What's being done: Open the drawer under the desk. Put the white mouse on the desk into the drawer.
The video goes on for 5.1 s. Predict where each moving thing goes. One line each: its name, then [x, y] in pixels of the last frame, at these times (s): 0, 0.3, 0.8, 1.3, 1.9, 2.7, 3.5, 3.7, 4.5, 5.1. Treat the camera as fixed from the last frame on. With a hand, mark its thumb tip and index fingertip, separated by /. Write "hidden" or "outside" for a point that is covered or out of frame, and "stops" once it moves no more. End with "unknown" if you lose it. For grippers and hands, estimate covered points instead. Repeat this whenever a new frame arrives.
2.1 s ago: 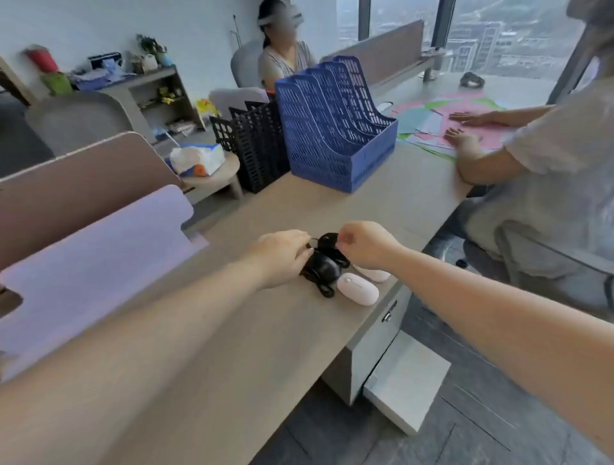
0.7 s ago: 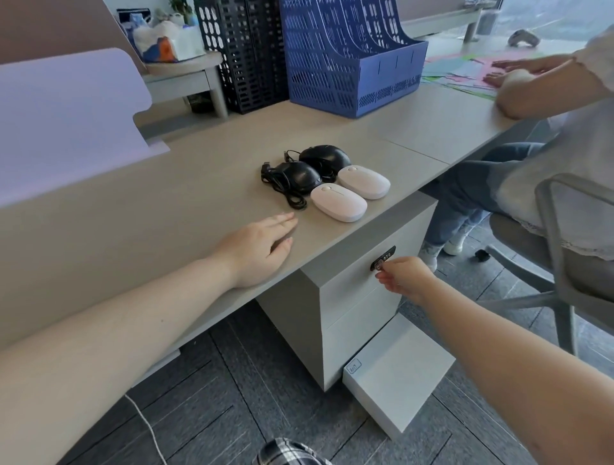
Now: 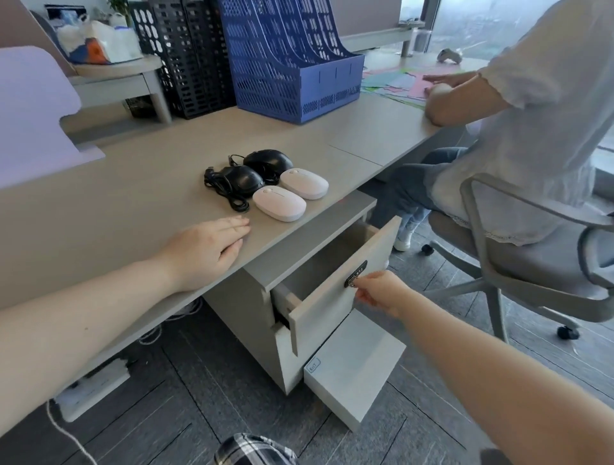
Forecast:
wooden cabinet drawer: [338, 286] [340, 296] [348, 301] [368, 312] [378, 321] [387, 330] stops
white wireless mouse: [279, 203] [279, 203] [279, 203] [279, 203] [279, 203] [291, 198] [358, 248] [359, 295] [346, 296] [337, 295]
white wireless mouse: [304, 183] [304, 183] [304, 183] [304, 183] [304, 183] [303, 178] [383, 236] [376, 268] [353, 278] [354, 279]
left hand: [241, 241]/[251, 227] [272, 235]/[282, 221] [272, 235]/[285, 218] [274, 237]/[284, 217] [275, 237]/[285, 217] [318, 206]/[279, 193] [381, 264]/[334, 214] [378, 306]/[337, 257] [365, 315]/[327, 263] [318, 178]/[296, 162]
right hand: [356, 283]/[356, 291] [352, 264]/[344, 267] [362, 280]/[381, 300] [394, 308]/[414, 321] [419, 335]/[422, 340] [307, 180]/[317, 165] [378, 237]/[389, 228] [372, 273]/[385, 254] [354, 269]/[360, 263] [326, 177]/[330, 172]

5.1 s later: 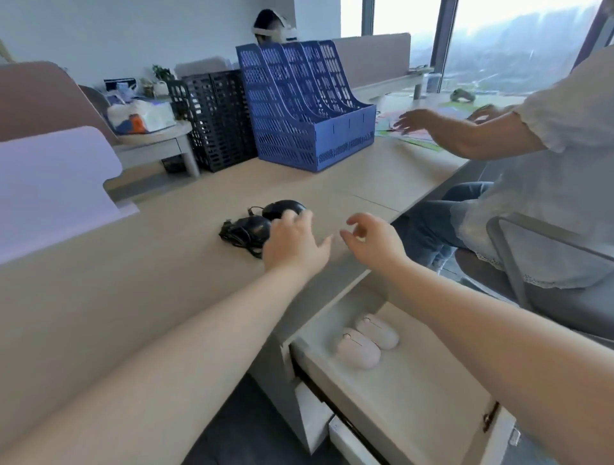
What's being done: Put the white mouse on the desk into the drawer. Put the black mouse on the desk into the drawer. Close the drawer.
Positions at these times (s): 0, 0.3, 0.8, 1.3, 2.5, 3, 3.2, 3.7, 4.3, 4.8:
wooden cabinet drawer: [408, 379] [408, 379] [408, 379] [408, 379] [408, 379] [408, 379] [408, 379] [436, 395] [386, 365] [353, 332]
black wired mouse: [249, 231] [261, 226] [267, 230] [276, 243] [421, 396] [408, 386] [406, 388] [406, 396] stops
black wired mouse: [284, 210] [285, 213] [291, 211] [326, 216] [424, 355] [425, 358] [432, 365] [438, 374] stops
left hand: [333, 233]/[312, 217] [290, 227]/[249, 213] [288, 240]/[267, 215] [290, 255]/[277, 230] [440, 420]/[416, 378] [438, 412]/[398, 354] [432, 401]/[397, 359] [380, 293]/[376, 287] [337, 251]/[337, 239] [341, 247]/[342, 231]
right hand: [341, 230]/[346, 223] [287, 214]/[299, 193] [287, 216]/[301, 204] [323, 218]/[339, 204] [424, 368]/[428, 336] [425, 374]/[425, 343] [429, 351]/[432, 337] [519, 352]/[542, 334] [452, 322]/[443, 324] [386, 309]/[375, 314]

